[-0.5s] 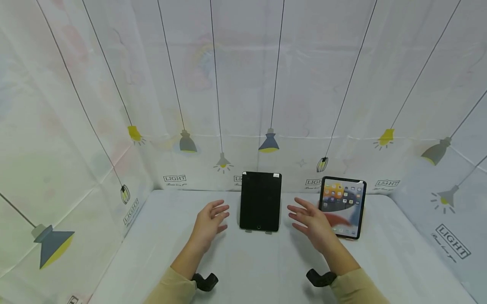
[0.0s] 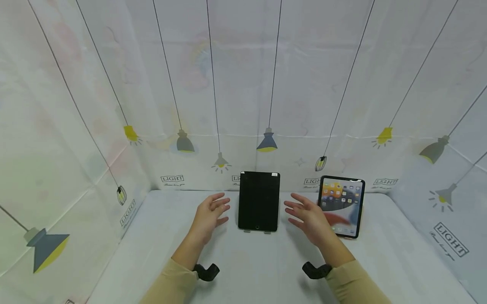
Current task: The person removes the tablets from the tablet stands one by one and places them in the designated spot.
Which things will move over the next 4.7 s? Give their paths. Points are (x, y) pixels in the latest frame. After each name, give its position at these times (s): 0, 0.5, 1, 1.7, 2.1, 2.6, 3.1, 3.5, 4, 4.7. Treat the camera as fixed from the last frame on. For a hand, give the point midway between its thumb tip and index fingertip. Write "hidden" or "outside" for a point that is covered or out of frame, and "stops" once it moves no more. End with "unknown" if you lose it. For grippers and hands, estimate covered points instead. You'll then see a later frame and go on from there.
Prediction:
left hand: (231, 198) (235, 190) (238, 186) (240, 181) (242, 178) (243, 180) stops
right hand: (298, 199) (296, 194) (295, 189) (292, 185) (292, 182) (290, 183) (286, 183) stops

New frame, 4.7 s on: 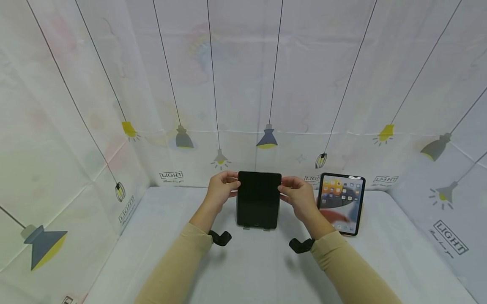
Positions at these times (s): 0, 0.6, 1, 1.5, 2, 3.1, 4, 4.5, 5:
black tablet with dark screen: (258, 200) (257, 208) (256, 214) (256, 222) (254, 231) (253, 248) (252, 260) (251, 266) (251, 270)
left hand: (246, 179) (245, 184) (244, 188) (243, 194) (242, 202) (242, 218) (241, 229) (240, 234) (240, 237)
right hand: (284, 183) (283, 188) (283, 193) (282, 198) (281, 206) (280, 222) (279, 233) (278, 238) (277, 241)

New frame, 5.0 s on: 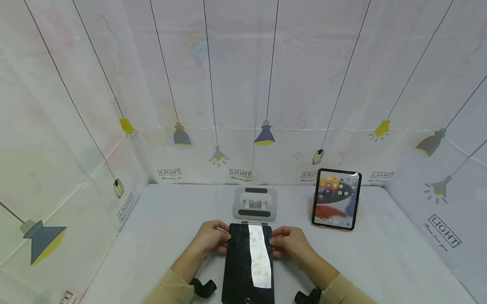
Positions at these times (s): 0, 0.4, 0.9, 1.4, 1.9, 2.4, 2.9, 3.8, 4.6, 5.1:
left hand: (238, 232) (237, 234) (236, 236) (233, 236) (231, 235) (234, 231) (247, 231) (274, 224) (286, 217) (292, 212)
right hand: (275, 237) (275, 239) (276, 240) (277, 242) (278, 241) (282, 240) (292, 239) (326, 234) (352, 233) (359, 220)

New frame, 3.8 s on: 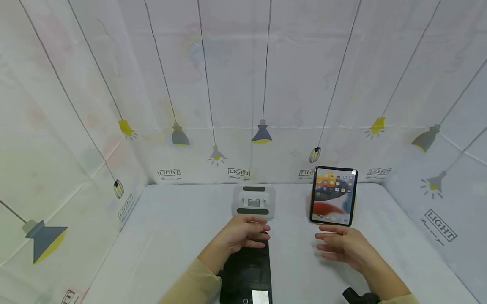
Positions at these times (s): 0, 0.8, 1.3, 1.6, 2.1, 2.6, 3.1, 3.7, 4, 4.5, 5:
left hand: (272, 222) (283, 215) (290, 209) (293, 206) (298, 198) (302, 194) (306, 191) (308, 186) (310, 182) (314, 177) (315, 179)
right hand: (324, 231) (349, 229) (356, 216) (359, 213) (360, 204) (360, 196) (365, 193) (365, 188) (364, 185) (362, 182) (361, 182)

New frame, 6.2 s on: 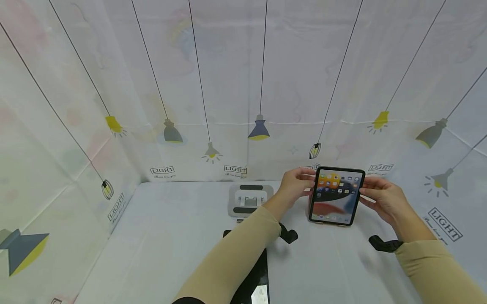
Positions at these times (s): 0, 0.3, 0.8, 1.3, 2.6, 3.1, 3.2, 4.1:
tablet with colorful home screen: (336, 196) (337, 197) (336, 197) (335, 199) (330, 224) (328, 234) (328, 236) (324, 253)
left hand: (320, 177) (321, 179) (320, 179) (320, 179) (312, 198) (309, 206) (309, 208) (304, 224)
right hand: (361, 183) (362, 184) (361, 185) (361, 186) (354, 204) (351, 213) (351, 214) (345, 229)

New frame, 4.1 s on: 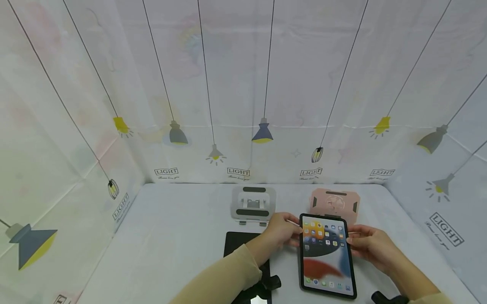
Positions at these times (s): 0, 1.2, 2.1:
tablet with colorful home screen: (326, 255) (321, 271) (321, 279)
left hand: (306, 226) (301, 241) (297, 249)
right hand: (347, 232) (341, 247) (344, 256)

